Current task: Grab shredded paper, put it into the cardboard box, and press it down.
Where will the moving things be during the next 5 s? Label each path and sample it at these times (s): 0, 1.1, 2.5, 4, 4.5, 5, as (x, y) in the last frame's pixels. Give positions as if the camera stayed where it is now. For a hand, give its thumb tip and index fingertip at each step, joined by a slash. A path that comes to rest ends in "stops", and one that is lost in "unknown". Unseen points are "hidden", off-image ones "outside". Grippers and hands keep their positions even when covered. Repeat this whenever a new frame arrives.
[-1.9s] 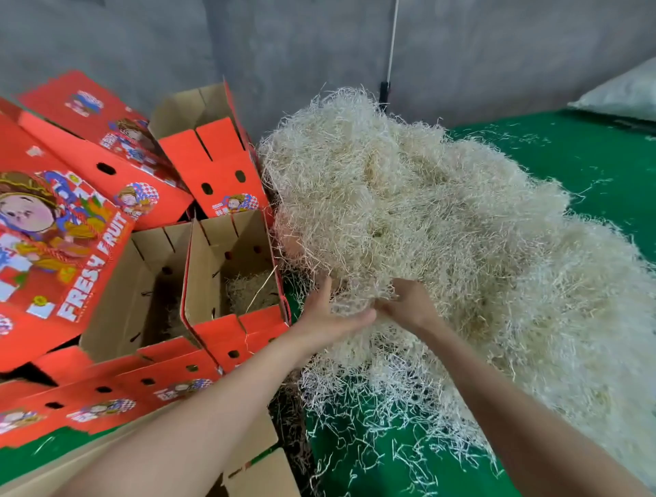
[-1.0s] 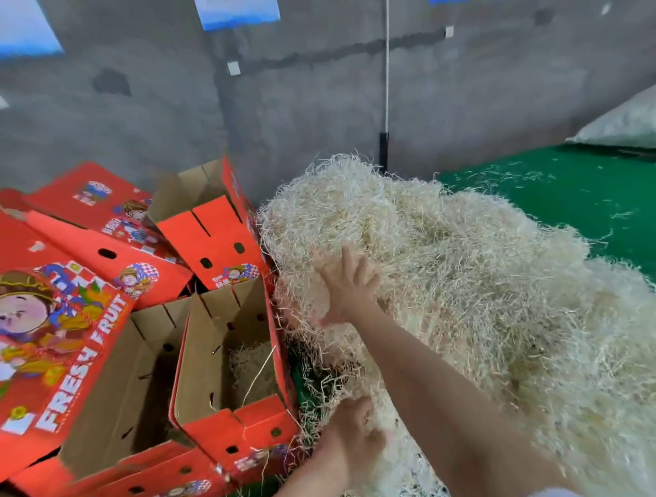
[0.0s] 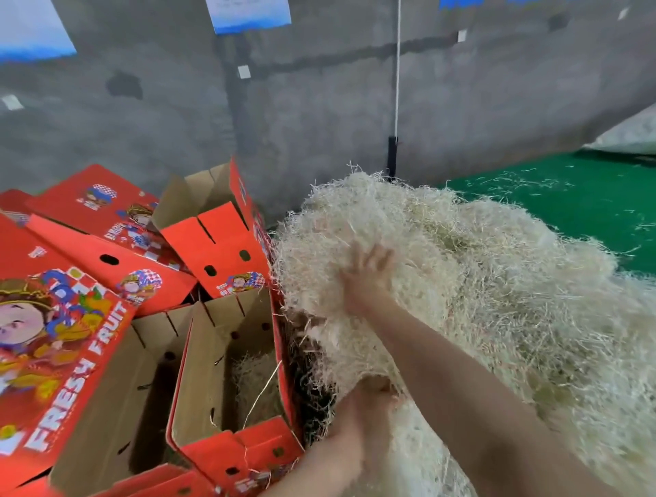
bunch of shredded paper: (364, 395) (391, 344) (365, 302) (351, 258) (317, 222) (345, 246)
left hand: (374, 403)/(385, 392) (350, 351)/(353, 324) (362, 290)/(399, 317) (283, 221)/(299, 216) (300, 209)/(316, 201) (312, 229)/(316, 222)
right hand: (343, 307)/(340, 263) (412, 293)/(404, 270) (374, 292)/(382, 230) (489, 318)/(479, 292) (343, 295)/(380, 222) (477, 323)/(478, 277)

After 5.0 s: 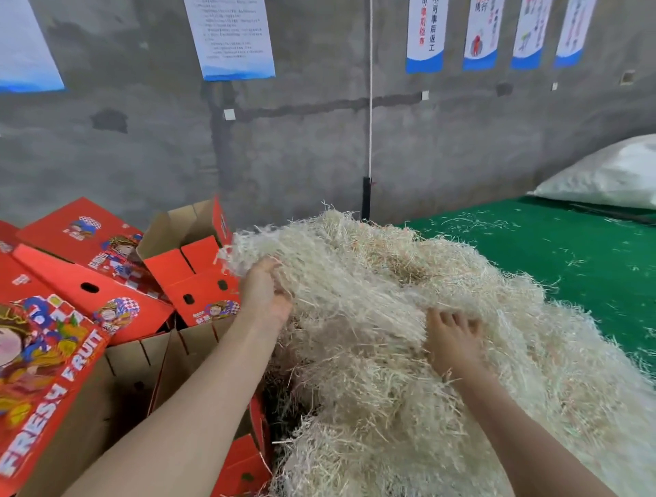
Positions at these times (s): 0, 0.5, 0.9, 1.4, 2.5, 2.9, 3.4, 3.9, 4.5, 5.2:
bunch of shredded paper: (313, 277) (297, 266) (278, 250) (261, 231) (316, 252) (292, 255) (284, 248) (266, 237) (304, 297) (253, 243)
left hand: (284, 262)/(287, 256) (256, 240)/(268, 231) (256, 220)/(276, 217) (236, 201)/(264, 201) (278, 252)/(273, 207) (263, 233)/(245, 206) (257, 228)/(234, 203) (228, 215)/(222, 192) (295, 269)/(297, 266) (234, 226)/(239, 218)
right hand: (427, 344)/(426, 304) (402, 345)/(398, 286) (361, 353)/(352, 318) (326, 323)/(363, 207) (414, 339)/(405, 304) (382, 339)/(388, 284) (361, 299)/(365, 306) (397, 319)/(398, 311) (345, 301)/(332, 290) (353, 326)/(360, 294)

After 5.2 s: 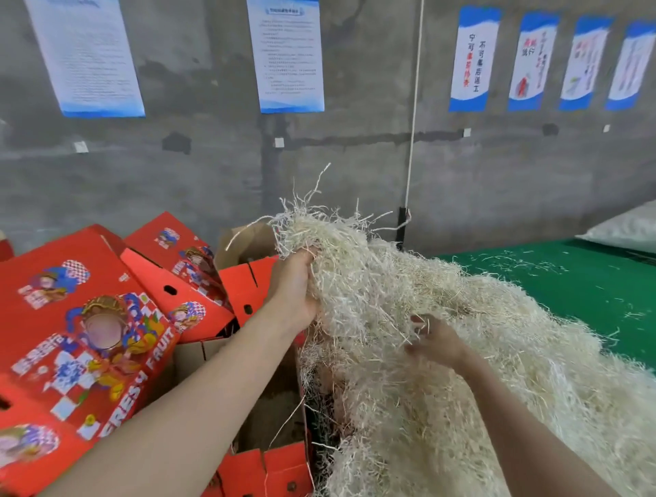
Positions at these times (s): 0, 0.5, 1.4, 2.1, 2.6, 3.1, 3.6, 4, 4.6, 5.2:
bunch of shredded paper: (333, 266) (127, 383) outside outside outside outside outside outside outside outside
left hand: (318, 251)/(325, 245) (112, 372)/(110, 396) outside outside outside outside outside outside outside outside
right hand: (405, 352)/(411, 322) (237, 354)/(227, 339) outside outside outside outside outside outside outside outside

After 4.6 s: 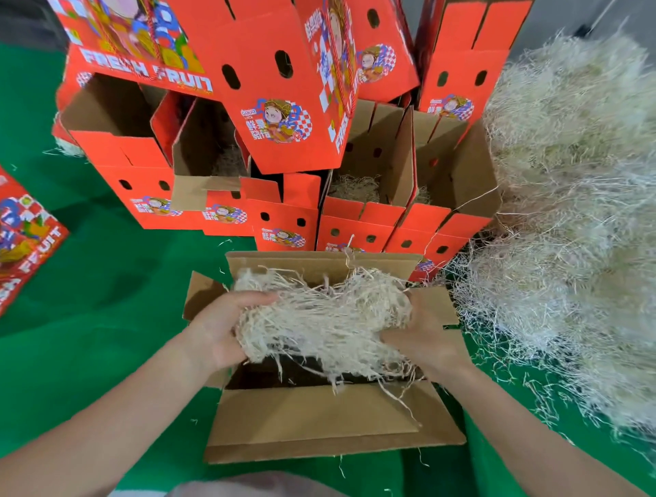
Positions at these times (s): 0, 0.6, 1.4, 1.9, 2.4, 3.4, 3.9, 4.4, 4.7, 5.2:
bunch of shredded paper: (326, 320) (327, 328) (319, 340) (310, 330) (323, 316) (327, 338) (337, 327) (314, 356) (315, 358) (324, 350)
left hand: (283, 303)/(286, 297) (290, 314)/(248, 288) (325, 324)/(309, 308) (312, 285)/(311, 289) (290, 327)/(288, 323) (301, 366)/(309, 327) (284, 319)/(274, 324) (277, 344)/(269, 342) (279, 360)/(279, 361) (303, 329)/(299, 316)
right hand: (374, 337)/(387, 291) (378, 327)/(389, 294) (332, 309)/(329, 300) (332, 353)/(344, 294) (386, 305)/(404, 303) (354, 320)/(376, 313) (375, 317)/(387, 298) (352, 332)/(351, 329) (355, 337)/(350, 328) (325, 262)/(333, 266)

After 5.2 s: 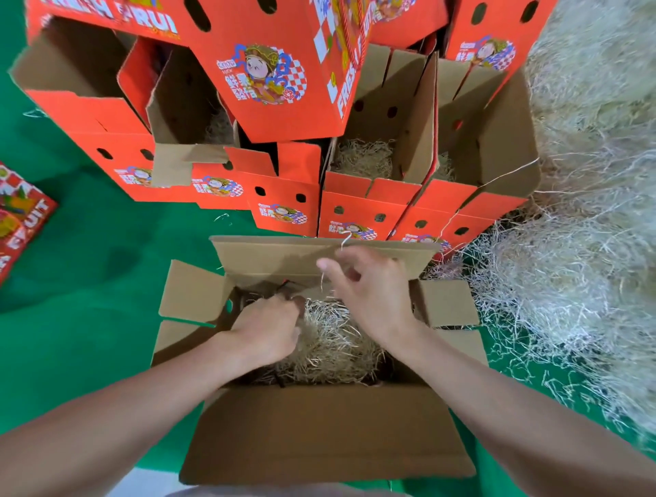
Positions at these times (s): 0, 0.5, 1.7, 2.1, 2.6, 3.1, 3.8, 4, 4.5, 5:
bunch of shredded paper: (323, 343) (315, 343) (318, 348) (326, 347) (309, 352) (316, 351) stops
left hand: (300, 320)/(297, 305) (275, 347)/(275, 348) (310, 347)/(320, 346) (288, 356)/(295, 358) (247, 372)/(249, 369) (282, 349)/(289, 337) (296, 386)/(311, 390) (316, 369)/(327, 366) (286, 352)/(298, 362) (282, 387)/(280, 375)
right hand: (321, 255)/(332, 256) (351, 345)/(331, 343) (363, 345)/(357, 346) (386, 367)/(384, 363) (354, 346)/(347, 340) (353, 351)/(347, 349) (375, 337)/(371, 345) (367, 334)/(364, 338) (362, 357)/(376, 363) (371, 358)/(361, 356)

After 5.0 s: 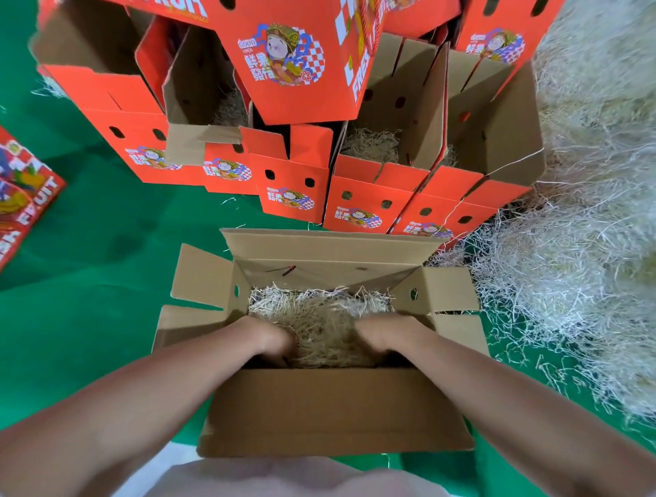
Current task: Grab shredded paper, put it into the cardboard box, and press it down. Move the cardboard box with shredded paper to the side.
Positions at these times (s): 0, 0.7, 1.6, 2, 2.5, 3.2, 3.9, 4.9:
red cardboard fruit box: (326, 340) (339, 324) (383, 282) outside outside outside outside hidden
bunch of shredded paper: (322, 328) (340, 330) hidden hidden outside outside hidden hidden
red cardboard fruit box: (23, 193) (23, 193) (23, 193) (23, 193) (23, 193) (23, 193) (23, 193) outside
left hand: (287, 364)/(284, 354) (281, 317)/(261, 340) (527, 307)/(369, 257) unknown
right hand: (373, 339)/(363, 338) (394, 235)/(410, 241) (495, 196)/(471, 175) outside outside outside outside outside

